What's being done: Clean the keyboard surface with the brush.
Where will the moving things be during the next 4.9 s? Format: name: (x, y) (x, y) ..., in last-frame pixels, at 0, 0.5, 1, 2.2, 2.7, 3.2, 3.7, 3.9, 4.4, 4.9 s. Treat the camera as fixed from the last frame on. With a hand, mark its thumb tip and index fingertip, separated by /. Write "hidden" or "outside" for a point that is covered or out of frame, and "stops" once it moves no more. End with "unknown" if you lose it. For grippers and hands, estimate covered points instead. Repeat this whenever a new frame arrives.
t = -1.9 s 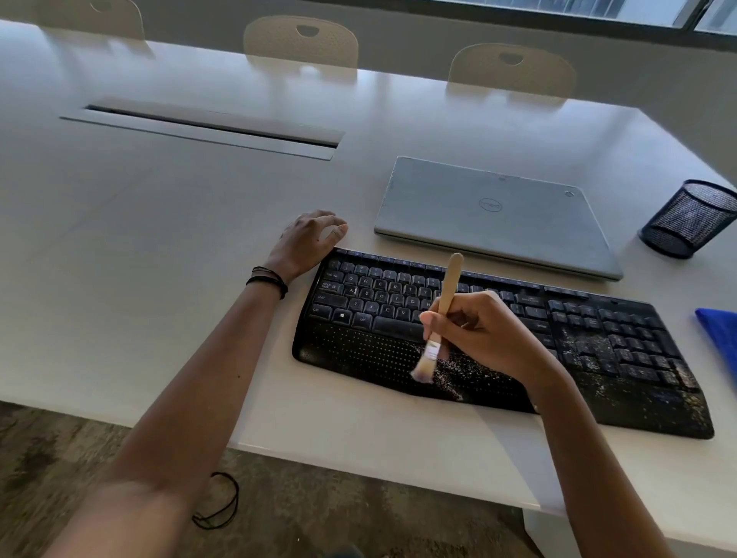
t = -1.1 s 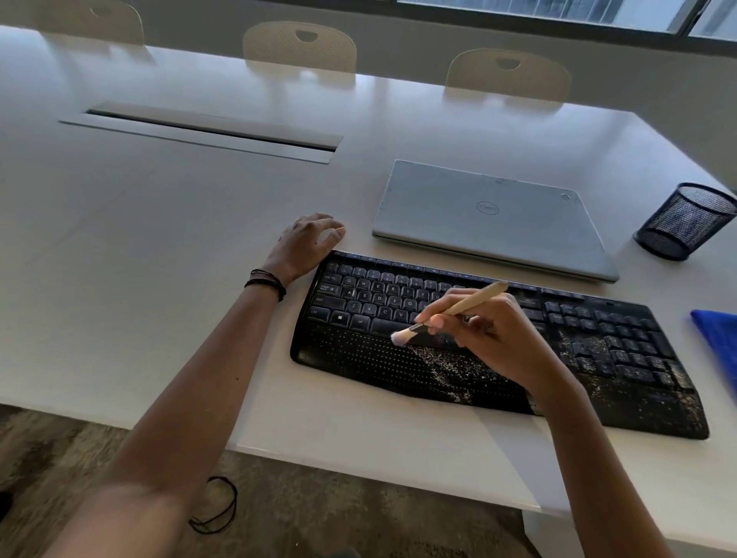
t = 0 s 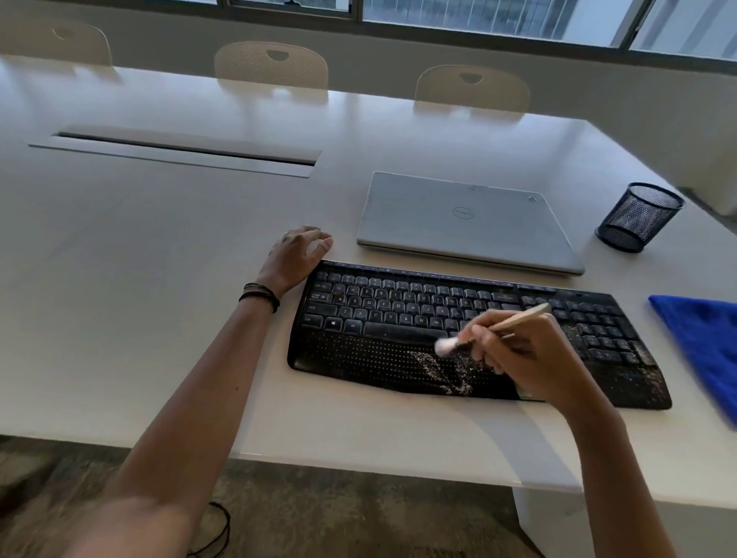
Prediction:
small wooden-handled brush: (492, 328) (493, 335) (445, 325) (397, 329) (388, 323) (364, 330) (362, 323) (343, 326) (434, 339) (496, 354)
right hand: (469, 333)/(459, 343) (477, 338)/(464, 349) (433, 326)/(416, 316) (388, 329)/(373, 339) (374, 326)/(362, 323) (356, 331)/(342, 339) (347, 324)/(333, 329) (334, 327)/(319, 323) (421, 343)/(406, 351) (484, 355)/(466, 362)

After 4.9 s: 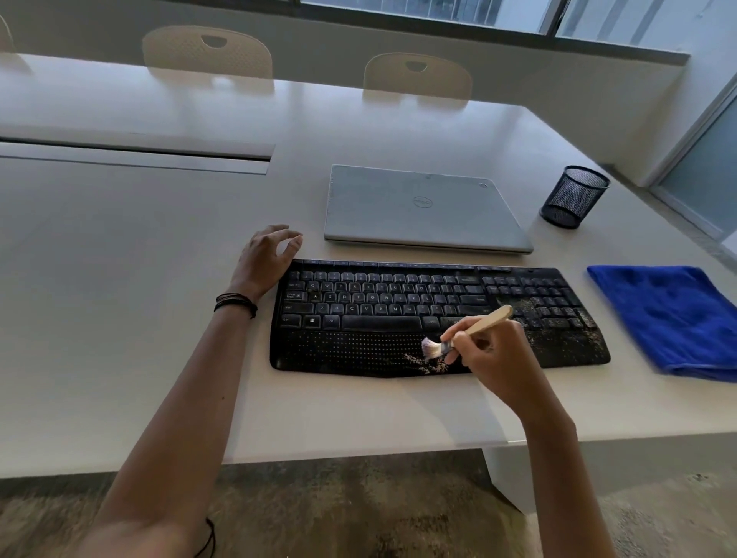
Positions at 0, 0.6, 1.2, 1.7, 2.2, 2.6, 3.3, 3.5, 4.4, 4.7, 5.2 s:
small wooden-handled brush: (466, 333) (434, 355) (478, 369) (543, 370) (620, 384) (523, 353) (468, 357) (494, 360) (615, 384) (520, 358) (500, 363)
right hand: (456, 335)/(441, 343) (418, 357)/(403, 352) (463, 368)/(445, 370) (530, 368)/(513, 362) (610, 377)/(598, 368) (505, 346)/(494, 336) (456, 353)/(441, 344) (479, 355)/(467, 348) (615, 380)/(604, 368) (506, 350)/(503, 344) (483, 361)/(482, 362)

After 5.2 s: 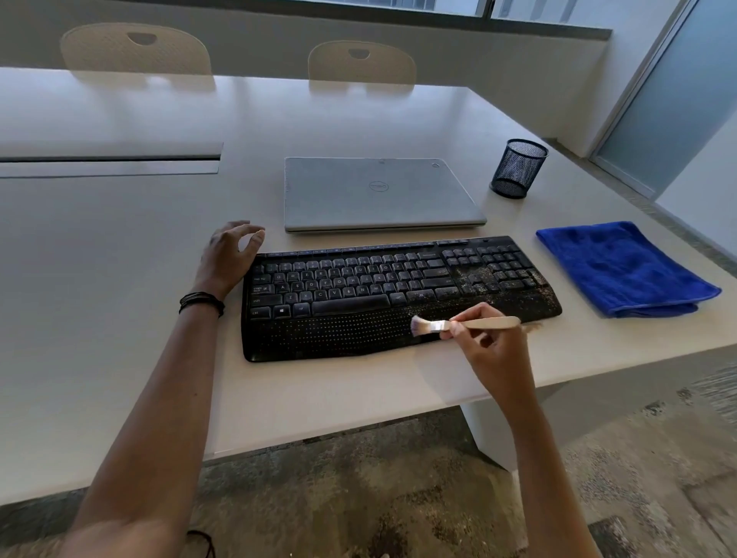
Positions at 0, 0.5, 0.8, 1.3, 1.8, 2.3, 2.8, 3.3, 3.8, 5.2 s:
small wooden-handled brush: (464, 326) (555, 328) (534, 314) (424, 312) (495, 302) (552, 310) (491, 296) (449, 293) (427, 280) (405, 279)
left hand: (259, 235)/(261, 232) (260, 235)/(261, 231) (260, 234)/(260, 230) (259, 234)/(260, 230) (259, 235)/(260, 232) (260, 235)/(262, 234) (266, 227)/(266, 221) (284, 244)/(287, 237) (284, 243)/(289, 240) (281, 228)/(290, 239)
right hand: (448, 326)/(448, 327) (551, 324)/(548, 322) (521, 307)/(518, 309) (413, 313)/(410, 313) (484, 299)/(483, 301) (549, 306)/(561, 306) (482, 294)/(480, 288) (437, 283)/(435, 293) (419, 276)/(409, 285) (396, 272)/(387, 288)

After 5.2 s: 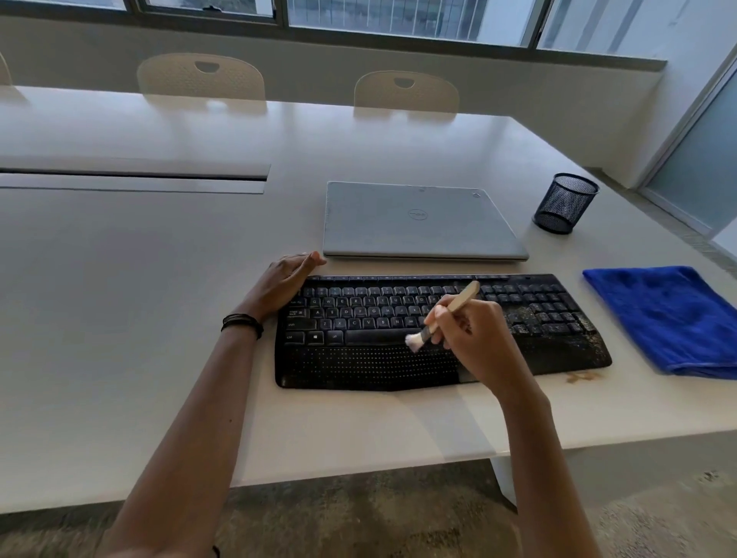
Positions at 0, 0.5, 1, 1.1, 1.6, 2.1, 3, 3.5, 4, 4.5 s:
small wooden-handled brush: (443, 316) (470, 317) (469, 322) (474, 320) (425, 308) (363, 307) (377, 303) (480, 301) (480, 315) (475, 312)
left hand: (321, 254)/(327, 264) (319, 275)/(328, 271) (319, 275)/(329, 271) (319, 275)/(328, 271) (320, 274)/(328, 271) (321, 273)/(328, 270) (321, 263)/(328, 268) (323, 267)/(327, 268) stops
right hand: (434, 308)/(424, 324) (463, 309)/(450, 323) (462, 314)/(452, 330) (467, 308)/(458, 328) (417, 302)/(405, 311) (356, 309)/(351, 314) (371, 300)/(367, 307) (474, 289)/(465, 303) (472, 306)/(464, 322) (470, 305)/(456, 315)

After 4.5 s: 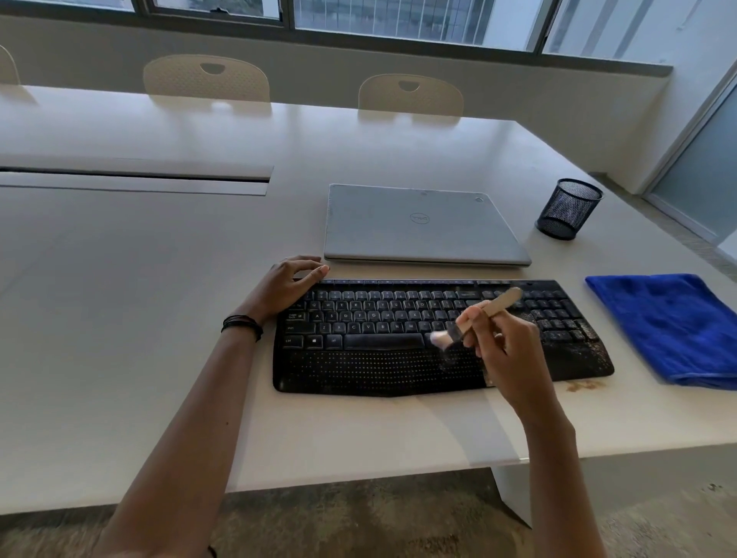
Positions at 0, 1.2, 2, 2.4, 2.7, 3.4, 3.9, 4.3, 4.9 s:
small wooden-handled brush: (476, 319) (455, 325) (461, 313) (457, 312) (459, 320) (396, 295) (398, 284) (420, 290) (465, 307)
left hand: (324, 273)/(326, 273) (350, 268)/(331, 266) (377, 281)/(374, 265) (373, 288)/(375, 274) (376, 286)/(374, 274) (369, 276)/(369, 274) (367, 271)/(363, 269) (372, 279)/(369, 276) (377, 290)/(377, 264)
right hand: (471, 311)/(456, 321) (449, 313)/(446, 338) (458, 303)/(444, 318) (454, 304)/(440, 319) (453, 310)/(443, 328) (391, 293)/(384, 294) (392, 278)/(388, 291) (413, 287)/(406, 291) (455, 304)/(447, 311)

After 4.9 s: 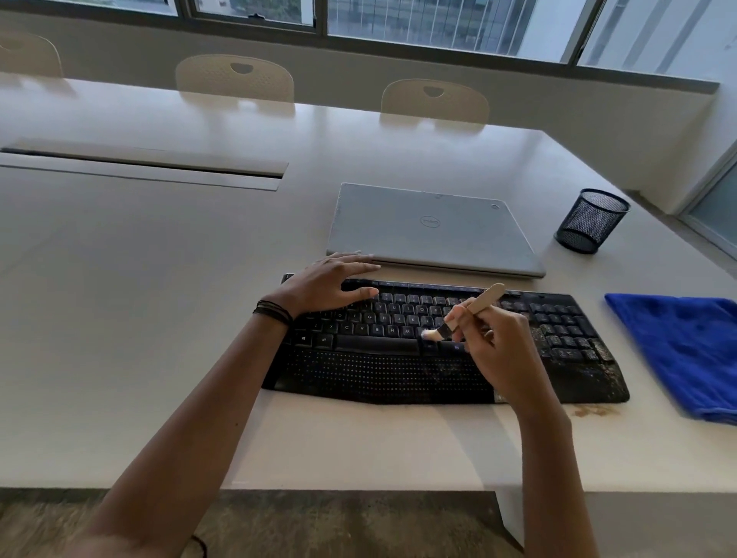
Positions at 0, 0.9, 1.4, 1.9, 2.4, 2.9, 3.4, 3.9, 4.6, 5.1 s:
small wooden-handled brush: (464, 314) (463, 318) (470, 322) (460, 324) (465, 327) (508, 329) (497, 334) (494, 339) (477, 338) (457, 327)
left hand: (376, 291)/(379, 265) (377, 293)/(378, 279) stops
right hand: (453, 310)/(445, 318) (455, 311)/(447, 319) (460, 315)/(451, 325) (450, 316)/(443, 325) (457, 322)/(450, 326) (500, 323)/(490, 329) (488, 330)/(478, 335) (485, 329)/(473, 338) (472, 333)/(457, 341) (452, 324)/(442, 333)

